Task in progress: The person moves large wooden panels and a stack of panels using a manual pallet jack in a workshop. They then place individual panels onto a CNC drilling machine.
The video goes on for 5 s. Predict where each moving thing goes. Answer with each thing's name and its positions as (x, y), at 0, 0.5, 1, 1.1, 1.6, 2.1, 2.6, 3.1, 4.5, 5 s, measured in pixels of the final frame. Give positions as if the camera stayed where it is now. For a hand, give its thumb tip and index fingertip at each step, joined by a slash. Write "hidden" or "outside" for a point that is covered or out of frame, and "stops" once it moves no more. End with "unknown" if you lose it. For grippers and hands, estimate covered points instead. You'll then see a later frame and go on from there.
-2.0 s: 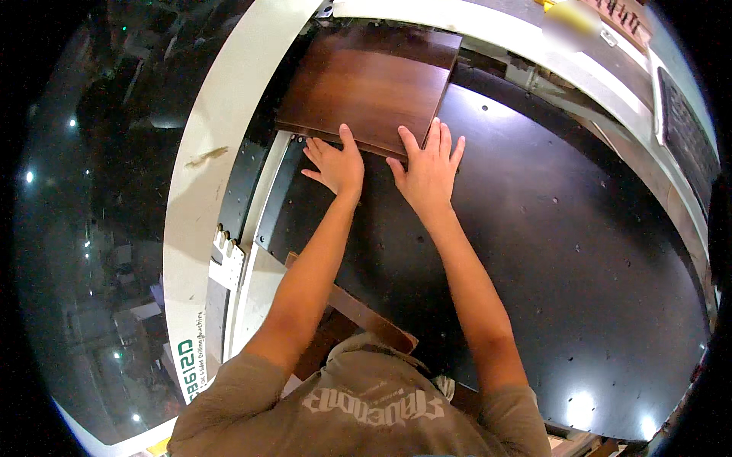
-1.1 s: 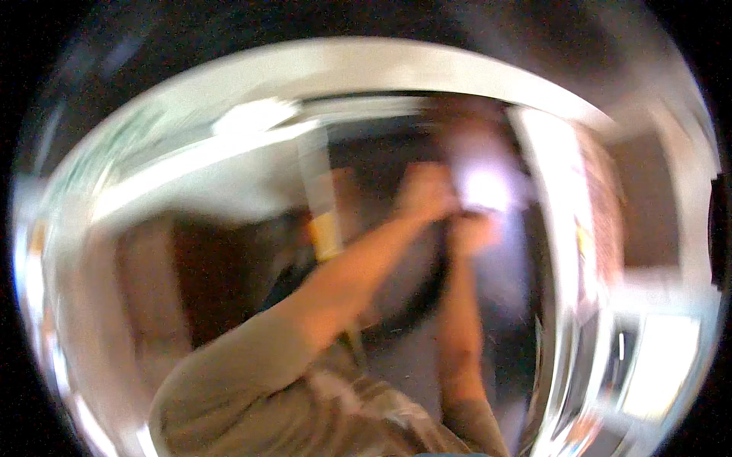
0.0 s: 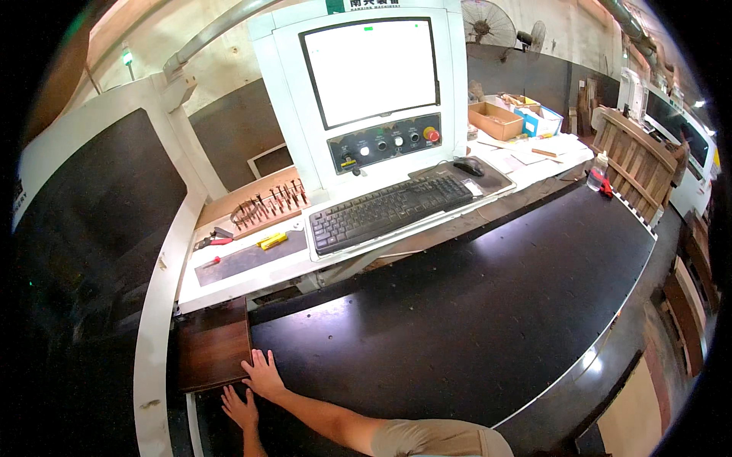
brown wooden panel with rectangular cutout: (214, 345) (216, 346) (211, 349) (207, 356) (210, 352) (209, 350) (198, 349) stops
left hand: (247, 390)/(230, 387) (302, 428)/(300, 420) outside outside (213, 388)/(215, 388) (207, 377)/(192, 387) (194, 372)/(179, 383) (199, 375)/(186, 382) (201, 382)/(190, 385) (204, 380)/(193, 385)
right hand: (245, 379)/(243, 359) (247, 379)/(246, 359) (247, 376)/(248, 357) (243, 382)/(242, 363) (242, 380)/(242, 364) (235, 383)/(234, 365) (215, 382)/(215, 363) stops

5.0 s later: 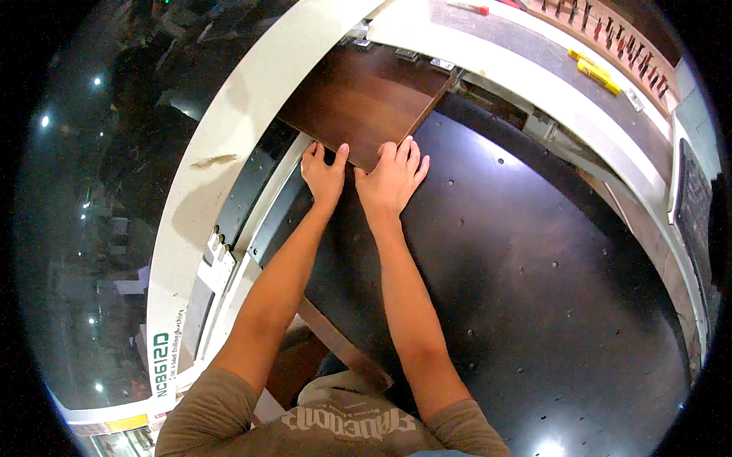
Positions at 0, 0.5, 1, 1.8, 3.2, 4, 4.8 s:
left hand: (345, 147)/(323, 141) (389, 253)/(374, 212) (378, 422)/(387, 400) unknown
right hand: (361, 167)/(384, 150) (372, 160)/(396, 138) (386, 231)/(395, 212) (536, 443)/(552, 436) (521, 440)/(538, 438) (515, 445)/(532, 442) (506, 434)/(514, 431)

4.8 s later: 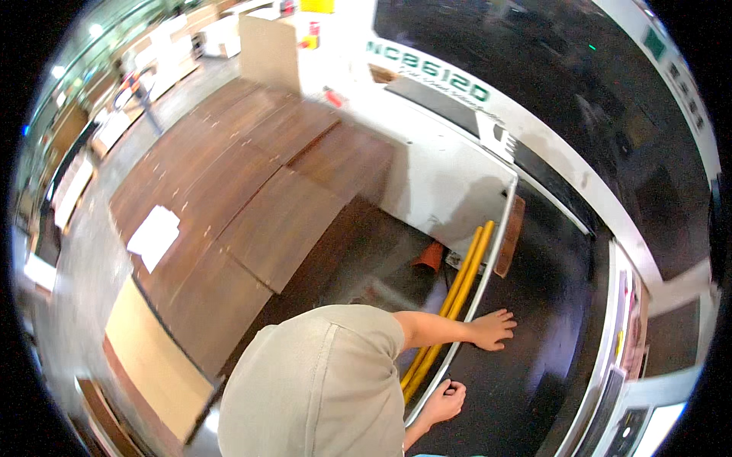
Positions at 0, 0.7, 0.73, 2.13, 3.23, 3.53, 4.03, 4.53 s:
left hand: (501, 349)/(510, 337) (498, 344)/(508, 330) (499, 345)/(508, 330) (486, 335)/(498, 326) (486, 319)/(498, 314) (489, 315)/(501, 309) (460, 364)/(479, 363) (397, 418)/(432, 434)
right hand: (448, 383)/(452, 388) (459, 350)/(459, 360) (459, 350)/(459, 359) (441, 414)/(428, 418) (444, 405)/(435, 405) (424, 369)/(426, 378) (351, 360)/(345, 355) (356, 394)/(351, 384)

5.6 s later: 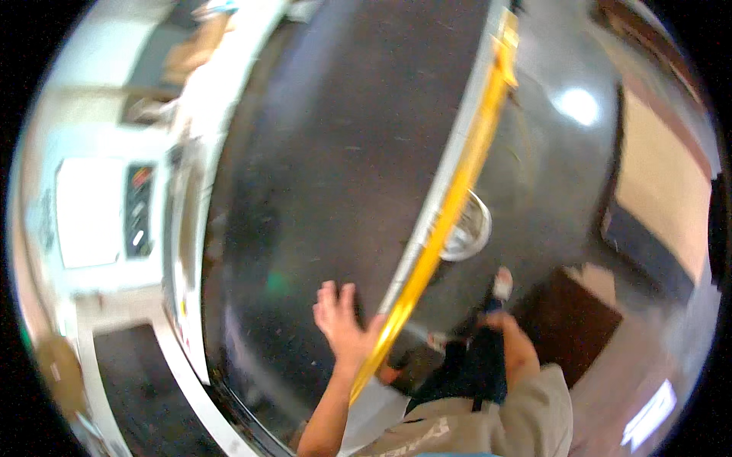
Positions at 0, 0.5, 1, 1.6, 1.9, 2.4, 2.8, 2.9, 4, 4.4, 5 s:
left hand: (383, 311)/(348, 279) (405, 308)/(396, 274) (329, 368)/(309, 353) (327, 371)/(310, 358) (325, 373)/(310, 360) (324, 371)/(316, 360) (326, 380)/(319, 371) (327, 381)/(321, 372) (307, 381)/(315, 378) (316, 383)/(321, 382) (316, 381)/(309, 371)
right hand: (487, 310)/(490, 312) (402, 325)/(416, 326) (326, 325)/(339, 324) (310, 343)/(321, 338) (309, 344)/(321, 339) (323, 323)/(336, 322) (322, 351)/(326, 351) (323, 355)/(327, 355) (328, 358)/(334, 363) (329, 353)/(338, 357) (334, 339)/(343, 339)

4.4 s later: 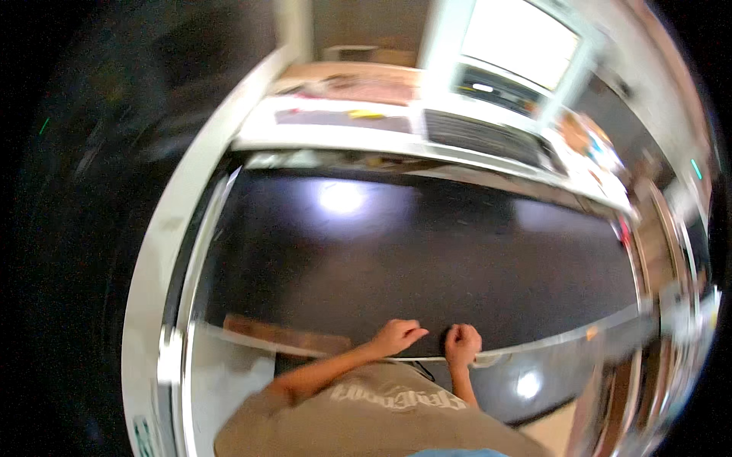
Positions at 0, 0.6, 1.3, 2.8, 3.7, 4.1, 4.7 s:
brown wooden panel with rectangular cutout: hidden hidden (292, 205) (365, 249) (359, 252) (398, 220) (366, 267)
left hand: (422, 333)/(413, 335) (430, 333)/(432, 321) (301, 241)/(290, 231) (332, 295)/(296, 267) (299, 289)/(295, 279) (386, 326)/(367, 277) (347, 304)/(346, 290)
right hand: (454, 327)/(456, 335) (461, 322)/(466, 329) (416, 280)/(423, 274) (409, 278)/(430, 260) (386, 303)/(402, 272) (423, 285)/(434, 267) (381, 322)/(399, 298)

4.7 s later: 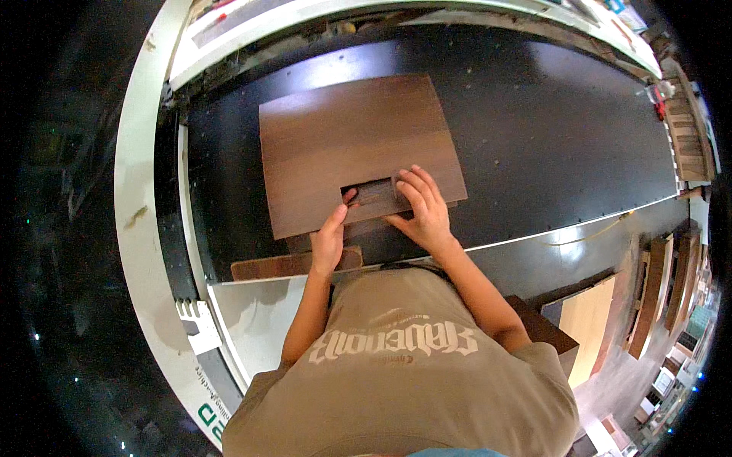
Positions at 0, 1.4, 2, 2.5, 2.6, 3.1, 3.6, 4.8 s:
brown wooden panel with rectangular cutout: (357, 149) (351, 146) (540, 95) (574, 131) (563, 127) (588, 132) stops
brown wooden panel with routed rectangle outline: (332, 236) (332, 236) (332, 236) (332, 236) (332, 236) (381, 164) (395, 141) (392, 148)
small rectangular wood offcut: (334, 191) (334, 191) (334, 191) (347, 207) (348, 212) (508, 264) hidden hidden
left hand: (341, 205)/(337, 185) (342, 212)/(338, 198) (374, 217)/(355, 178) (372, 206)/(352, 171) (376, 210)/(353, 174) (399, 217)/(392, 184) (378, 199)/(373, 171) (360, 204)/(319, 196)
right hand: (388, 215)/(401, 183) (392, 211)/(388, 184) (570, 160)/(558, 152) (594, 163)/(592, 164) (586, 156)/(592, 159) (501, 248)/(495, 247) (568, 248)/(573, 253) (475, 183)/(484, 148)

